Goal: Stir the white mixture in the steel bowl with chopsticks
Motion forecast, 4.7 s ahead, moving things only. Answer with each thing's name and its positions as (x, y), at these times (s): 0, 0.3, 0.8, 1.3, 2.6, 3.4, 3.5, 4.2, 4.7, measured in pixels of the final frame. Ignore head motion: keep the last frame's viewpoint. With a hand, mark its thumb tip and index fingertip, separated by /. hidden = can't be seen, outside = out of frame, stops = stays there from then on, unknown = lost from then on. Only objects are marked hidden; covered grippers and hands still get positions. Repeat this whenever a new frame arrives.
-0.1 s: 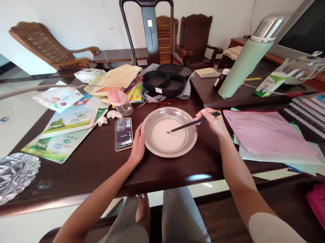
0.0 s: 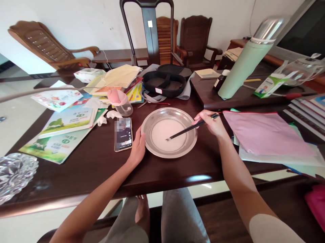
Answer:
left hand: (144, 132)/(144, 124) (147, 136)/(143, 126) (147, 143)/(142, 131) (147, 142)/(142, 131) (146, 143)/(144, 132) (151, 144)/(142, 125) (149, 145)/(143, 128) (152, 148)/(141, 127) (155, 152)/(149, 131)

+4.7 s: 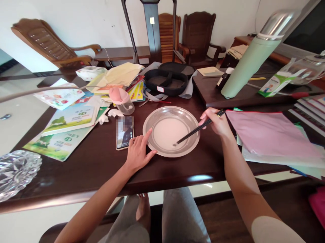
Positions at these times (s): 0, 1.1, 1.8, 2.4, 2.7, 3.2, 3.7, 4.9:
pair of black chopsticks: (199, 128) (200, 123) (192, 124) (200, 126) (197, 122) (201, 125) (197, 128) (198, 127)
left hand: (156, 150)/(150, 129) (150, 141)/(141, 124) (155, 150)/(141, 124) (156, 153)/(140, 124) stops

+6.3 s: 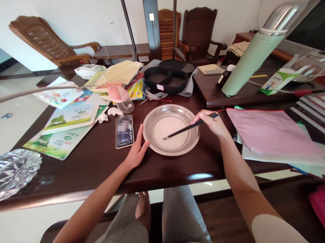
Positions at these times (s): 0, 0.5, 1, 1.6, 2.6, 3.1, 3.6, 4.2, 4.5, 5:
pair of black chopsticks: (191, 126) (195, 122) (201, 123) (190, 126) (197, 120) (202, 123) (196, 126) (194, 121) (189, 127) (189, 124)
right hand: (199, 113)/(195, 121) (203, 110)/(198, 118) (206, 108)/(200, 116) (198, 114)/(195, 121) (205, 108)/(200, 116) (206, 108)/(201, 116) (202, 111)/(197, 119) (202, 109)/(198, 116) (198, 114)/(193, 121) (198, 113)/(195, 119)

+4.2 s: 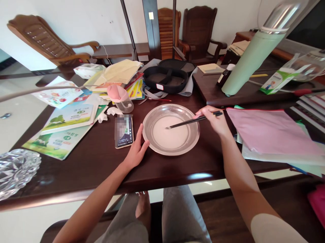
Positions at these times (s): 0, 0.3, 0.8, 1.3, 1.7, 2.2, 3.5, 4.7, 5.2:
pair of black chopsticks: (194, 121) (189, 126) (189, 124) (194, 120) (193, 121) (197, 123) (195, 127) (200, 123) (195, 126)
right hand: (202, 109)/(197, 115) (197, 113)/(193, 120) (198, 112)/(194, 119) (201, 110)/(196, 117) (200, 111)/(195, 118) (203, 109)/(198, 118) (202, 110)/(197, 119) (205, 107)/(200, 116) (201, 110)/(197, 118)

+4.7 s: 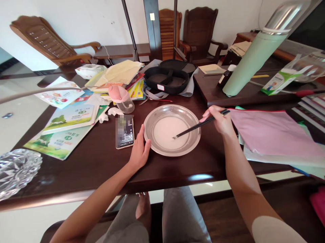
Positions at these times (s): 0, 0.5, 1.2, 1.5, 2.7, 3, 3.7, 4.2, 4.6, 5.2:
pair of black chopsticks: (201, 124) (196, 127) (200, 121) (191, 125) (197, 126) (199, 121) (191, 124) (196, 122) (192, 123) (200, 123)
right hand: (206, 108)/(201, 116) (203, 111)/(198, 119) (207, 107)/(202, 115) (199, 114)/(194, 120) (203, 111)/(199, 119) (206, 108)/(201, 116) (200, 114)/(195, 120) (203, 111)/(198, 118) (200, 112)/(195, 119) (206, 108)/(201, 116)

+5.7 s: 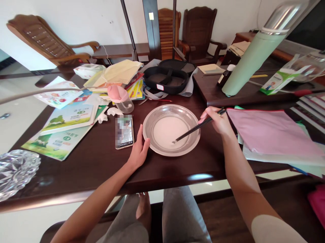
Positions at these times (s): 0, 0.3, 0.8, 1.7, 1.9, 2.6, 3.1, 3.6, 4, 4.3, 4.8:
pair of black chopsticks: (199, 126) (199, 121) (200, 122) (198, 120) (194, 125) (197, 120) (199, 120) (201, 121) (199, 120) (191, 125) (190, 124)
right hand: (204, 108)/(200, 117) (206, 107)/(201, 116) (206, 107)/(202, 115) (205, 107)/(200, 115) (201, 111)/(196, 118) (204, 108)/(199, 115) (207, 106)/(201, 113) (208, 105)/(203, 114) (208, 105)/(203, 113) (199, 112)/(194, 119) (199, 112)/(195, 118)

